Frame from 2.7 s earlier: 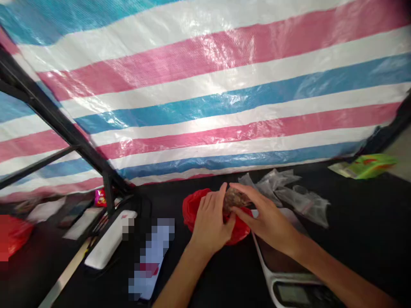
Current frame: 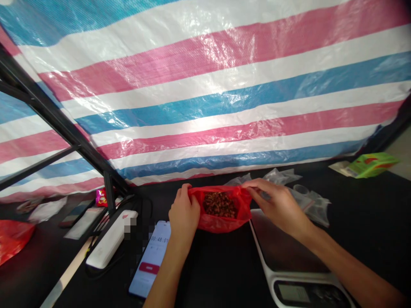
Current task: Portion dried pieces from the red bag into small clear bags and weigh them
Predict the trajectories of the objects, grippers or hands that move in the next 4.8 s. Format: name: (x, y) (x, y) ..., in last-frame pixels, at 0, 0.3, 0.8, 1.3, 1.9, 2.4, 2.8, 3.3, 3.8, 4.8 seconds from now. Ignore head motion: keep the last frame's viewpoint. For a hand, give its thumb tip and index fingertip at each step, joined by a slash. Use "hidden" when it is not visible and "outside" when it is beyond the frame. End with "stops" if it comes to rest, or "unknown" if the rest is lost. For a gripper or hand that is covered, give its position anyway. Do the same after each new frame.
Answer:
red plastic bag of dried pieces: (220, 210) (220, 210) (220, 208) (218, 209) (210, 210) (210, 210) (210, 210) (210, 210) (210, 210) (218, 213)
small clear zip bag: (247, 178) (247, 178) (247, 178) (247, 178) (247, 178) (246, 185) (214, 189) (189, 204) (195, 197) (198, 199)
small clear plastic scoop cup: hidden hidden hidden hidden hidden hidden hidden (215, 185) (227, 203) (228, 207)
left hand: (190, 196)/(191, 186) (192, 200)/(194, 180) (206, 202)/(211, 200) (198, 204)/(201, 208) (229, 215)/(240, 213) (228, 213)/(236, 213) (236, 208)/(220, 185) (205, 197)/(196, 185) (202, 198)/(200, 191) (205, 199)/(205, 201)
right hand: (248, 189)/(241, 189) (248, 192)/(236, 191) (291, 187)/(288, 181) (292, 173)/(290, 161) (273, 183)/(263, 189) (255, 190)/(251, 188) (254, 173)/(250, 173) (212, 191)/(208, 187) (231, 202)/(226, 203) (233, 210)/(223, 204)

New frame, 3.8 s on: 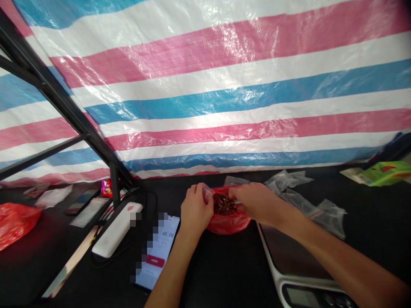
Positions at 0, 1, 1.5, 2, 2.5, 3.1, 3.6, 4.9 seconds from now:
red plastic bag of dried pieces: (225, 212) (232, 212) (232, 213) (231, 214) (232, 213) (233, 215) (236, 220) (236, 220)
small clear zip bag: (207, 194) (209, 197) (209, 196) (208, 196) (209, 195) (209, 193) (220, 197) (209, 195)
small clear plastic scoop cup: (235, 203) (235, 206) (231, 208) hidden hidden hidden (228, 187) (233, 199)
left hand: (209, 195)/(207, 188) (211, 197)/(212, 199) (213, 196)/(213, 196) (216, 194)/(215, 194) (216, 194)/(215, 193) (216, 194)/(213, 190) (218, 202)/(223, 194) (216, 197)/(209, 191)
right hand: (239, 201)/(234, 202) (241, 210)/(230, 203) (237, 214)/(226, 207) (234, 210)/(222, 199) (229, 207)/(215, 185) (227, 205)/(214, 181) (233, 188)/(222, 180) (240, 201)/(234, 200)

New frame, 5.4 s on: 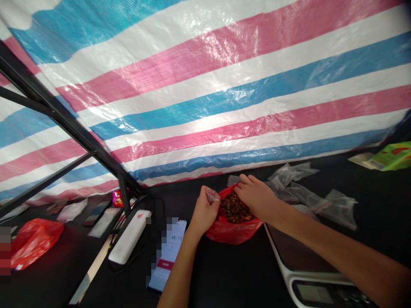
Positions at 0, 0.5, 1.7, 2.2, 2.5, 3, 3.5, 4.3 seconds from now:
small clear zip bag: (212, 197) (215, 197) (213, 199) (210, 196) (210, 196) (224, 202) (223, 202) (210, 201)
small clear plastic scoop cup: hidden hidden (234, 205) (230, 206) (231, 196) (227, 198) (226, 199) hidden
left hand: (218, 197)/(214, 196) (220, 201)/(219, 193) (216, 198)/(218, 195) (213, 195)/(211, 190) (211, 195)/(210, 193) (227, 204)/(228, 199) (228, 202)/(228, 199) (212, 197)/(211, 201)
right hand: (244, 197)/(239, 196) (246, 204)/(240, 196) (240, 205)/(234, 204) (237, 206)/(230, 207) (237, 193)/(231, 194) (232, 199)/(225, 199) (225, 206)/(225, 197) (255, 219)/(250, 223)

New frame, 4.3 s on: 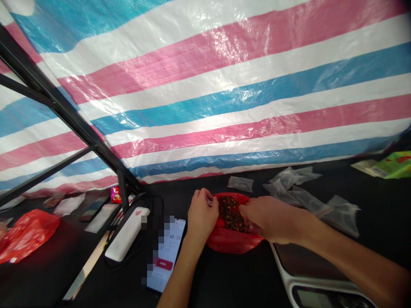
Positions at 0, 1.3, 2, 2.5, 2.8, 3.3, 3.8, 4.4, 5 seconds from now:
small clear zip bag: (211, 201) (211, 202) (208, 199) (207, 197) (206, 194) (217, 201) (218, 202) (207, 196) (213, 199)
small clear plastic scoop cup: hidden hidden hidden (226, 205) (231, 192) (222, 197) (223, 199) (226, 187) (234, 201)
left hand: (212, 198)/(212, 201) (222, 201)/(221, 205) (217, 197)/(216, 196) (215, 195)/(213, 194) (212, 191)/(207, 191) (225, 200)/(224, 194) (225, 201)/(225, 195) (213, 193)/(211, 193) (221, 199)/(218, 198)
right hand: (256, 222)/(251, 225) (235, 219)/(226, 208) (234, 209)/(227, 205) (233, 209)/(227, 204) (234, 193)/(228, 189) (230, 198)/(213, 198) (230, 199)/(216, 200) (239, 191)/(220, 183) (243, 206)/(235, 200)

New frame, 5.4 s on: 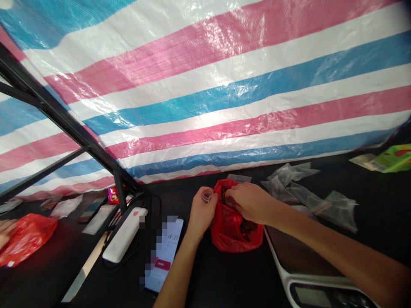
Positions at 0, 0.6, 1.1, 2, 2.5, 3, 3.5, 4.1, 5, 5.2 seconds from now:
small clear zip bag: (207, 196) (207, 196) (202, 195) (213, 199) (203, 195) (217, 200) (217, 203) (213, 200) (302, 239) (300, 236)
small clear plastic scoop cup: (229, 199) (229, 201) (225, 193) (220, 191) (226, 198) (232, 204) stops
left hand: (217, 194)/(215, 195) (216, 193)/(216, 192) (211, 189)/(208, 190) (223, 194)/(221, 191) (212, 190)/(204, 184) (217, 201)/(218, 197) (213, 205)/(218, 204) (226, 196)/(217, 191) (215, 191)/(218, 184) (215, 191)/(221, 189)
right hand: (236, 203)/(230, 202) (234, 204)/(227, 203) (231, 194)/(225, 191) (226, 192)/(213, 186) (219, 206)/(211, 197) (231, 197)/(233, 199) (233, 206)/(235, 200) (225, 199)/(217, 199) (281, 215)/(271, 208) (280, 196)/(274, 193)

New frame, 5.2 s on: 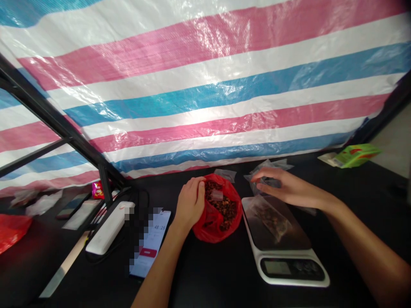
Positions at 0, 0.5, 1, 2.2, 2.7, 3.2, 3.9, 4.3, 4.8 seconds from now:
small clear zip bag: (270, 218) (270, 218) (266, 214) (215, 203) (215, 202) (214, 200) (226, 205) (274, 213) (272, 212)
left hand: (201, 183)/(207, 181) (197, 181)/(204, 183) (205, 184)/(211, 187) (213, 208)/(216, 202) (212, 206)/(214, 205) (213, 204)/(215, 200) (238, 214)/(229, 206) (231, 208)/(229, 187) (223, 198)/(227, 187)
right hand: (257, 186)/(252, 184) (255, 192)/(253, 194) (254, 195)/(257, 199) (255, 174)/(250, 167) (255, 176)/(248, 170) (251, 184)/(241, 180) (237, 204)/(231, 201) (257, 191)/(259, 195) (265, 195)/(254, 194)

